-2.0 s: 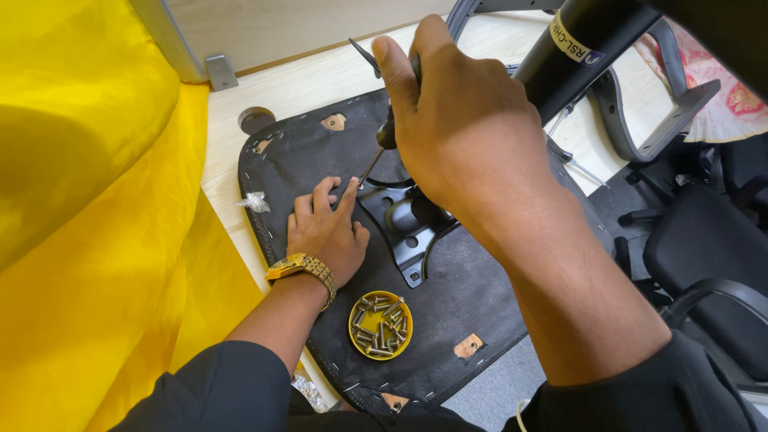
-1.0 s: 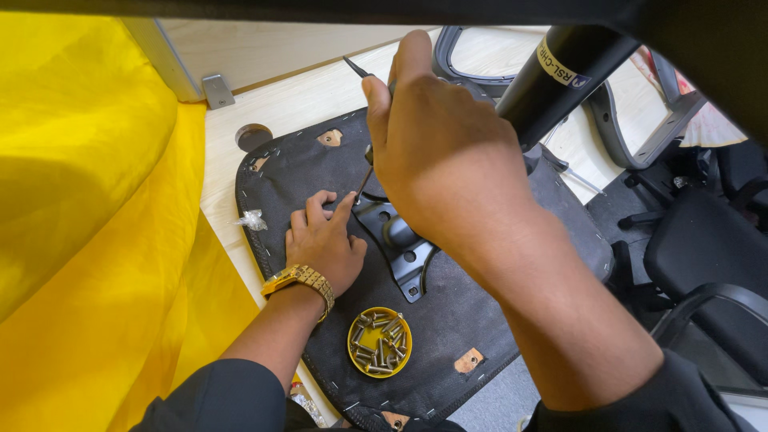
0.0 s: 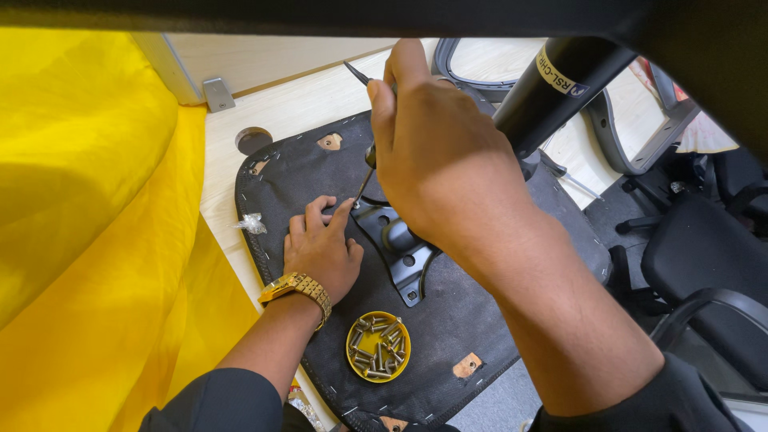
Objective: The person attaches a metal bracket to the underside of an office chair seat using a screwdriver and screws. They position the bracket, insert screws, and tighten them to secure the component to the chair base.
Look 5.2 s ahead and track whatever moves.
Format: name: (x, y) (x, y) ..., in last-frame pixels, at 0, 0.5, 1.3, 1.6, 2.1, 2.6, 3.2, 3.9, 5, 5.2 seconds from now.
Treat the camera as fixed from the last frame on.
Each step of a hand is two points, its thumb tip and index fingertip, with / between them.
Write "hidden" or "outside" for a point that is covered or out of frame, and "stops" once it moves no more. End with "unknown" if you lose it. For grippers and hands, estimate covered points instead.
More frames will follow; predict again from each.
right hand: (368, 74)/(395, 80) (387, 80)/(413, 96) (365, 64)/(386, 74) (382, 71)/(408, 93) (373, 72)/(403, 91) (347, 64)/(386, 63) (370, 75)/(417, 86) (377, 72)/(402, 79) (366, 102)/(399, 96) (393, 97)/(423, 120)

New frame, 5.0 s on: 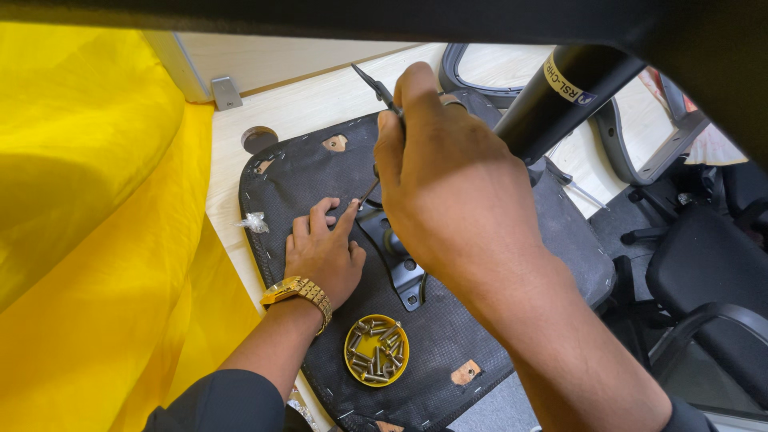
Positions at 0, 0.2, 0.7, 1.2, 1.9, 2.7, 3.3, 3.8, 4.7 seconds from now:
black-handled screwdriver: (383, 167) (397, 163) (391, 161) (378, 162) (378, 164) (366, 165) (370, 165) (373, 165) (382, 159)
right hand: (377, 108)/(411, 102) (405, 103)/(434, 127) (393, 98)/(429, 130) (370, 89)/(409, 123) (384, 95)/(416, 111) (356, 96)/(393, 104) (335, 110)/(377, 106) (380, 96)/(414, 103) (384, 88)/(416, 120)

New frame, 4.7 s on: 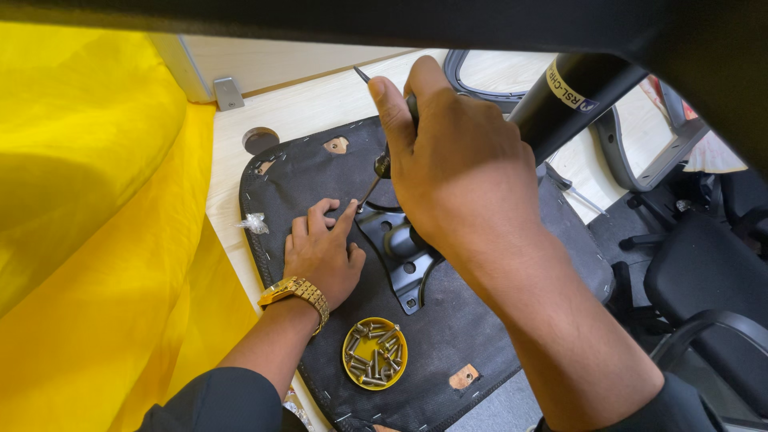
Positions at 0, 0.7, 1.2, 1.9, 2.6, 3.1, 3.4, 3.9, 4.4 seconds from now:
black-handled screwdriver: (385, 163) (374, 166) (379, 161) (378, 162) (378, 163) (380, 163) (369, 169) (368, 168) (369, 137)
right hand: (387, 94)/(418, 125) (375, 93)/(397, 100) (375, 94)/(414, 104) (377, 87)/(412, 101) (372, 86)/(407, 118) (378, 87)/(405, 112) (365, 114)/(402, 119) (364, 105)/(404, 135) (344, 121)/(388, 137)

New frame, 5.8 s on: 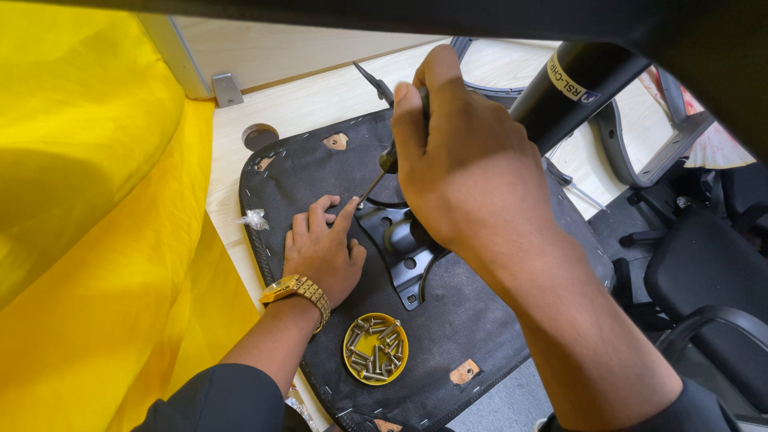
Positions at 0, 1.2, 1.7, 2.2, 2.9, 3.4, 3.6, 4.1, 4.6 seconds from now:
black-handled screwdriver: (392, 157) (388, 152) (385, 143) (402, 156) (381, 150) (377, 148) (360, 144) (365, 148) (371, 142)
right hand: (399, 85)/(424, 97) (394, 88)/(420, 72) (380, 104)/(399, 50) (402, 121)/(428, 56) (359, 122)/(372, 58) (337, 132)/(353, 77) (324, 130)/(324, 72) (324, 137)/(331, 97) (345, 122)/(353, 76)

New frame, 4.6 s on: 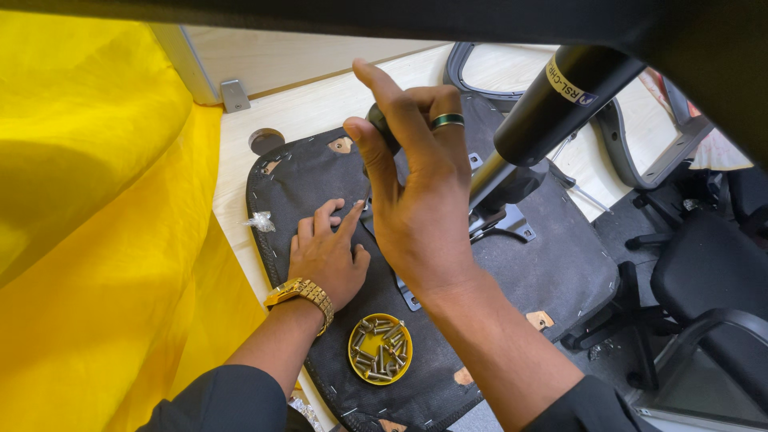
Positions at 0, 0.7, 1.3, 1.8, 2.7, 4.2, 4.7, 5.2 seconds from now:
black-handled screwdriver: (380, 142) (384, 146) (444, 155) (420, 228) (419, 239) stops
left hand: (359, 252)/(357, 205) (360, 252)/(360, 207) (359, 248)/(356, 204) (368, 208)/(371, 192) (364, 210)/(374, 200) (370, 203)/(364, 198) (368, 202)/(364, 201) (370, 210)/(371, 194)
right hand: (354, 121)/(364, 77) (356, 129)/(364, 66) (419, 140)/(409, 102) (406, 216)/(415, 203) (406, 232)/(412, 226) stops

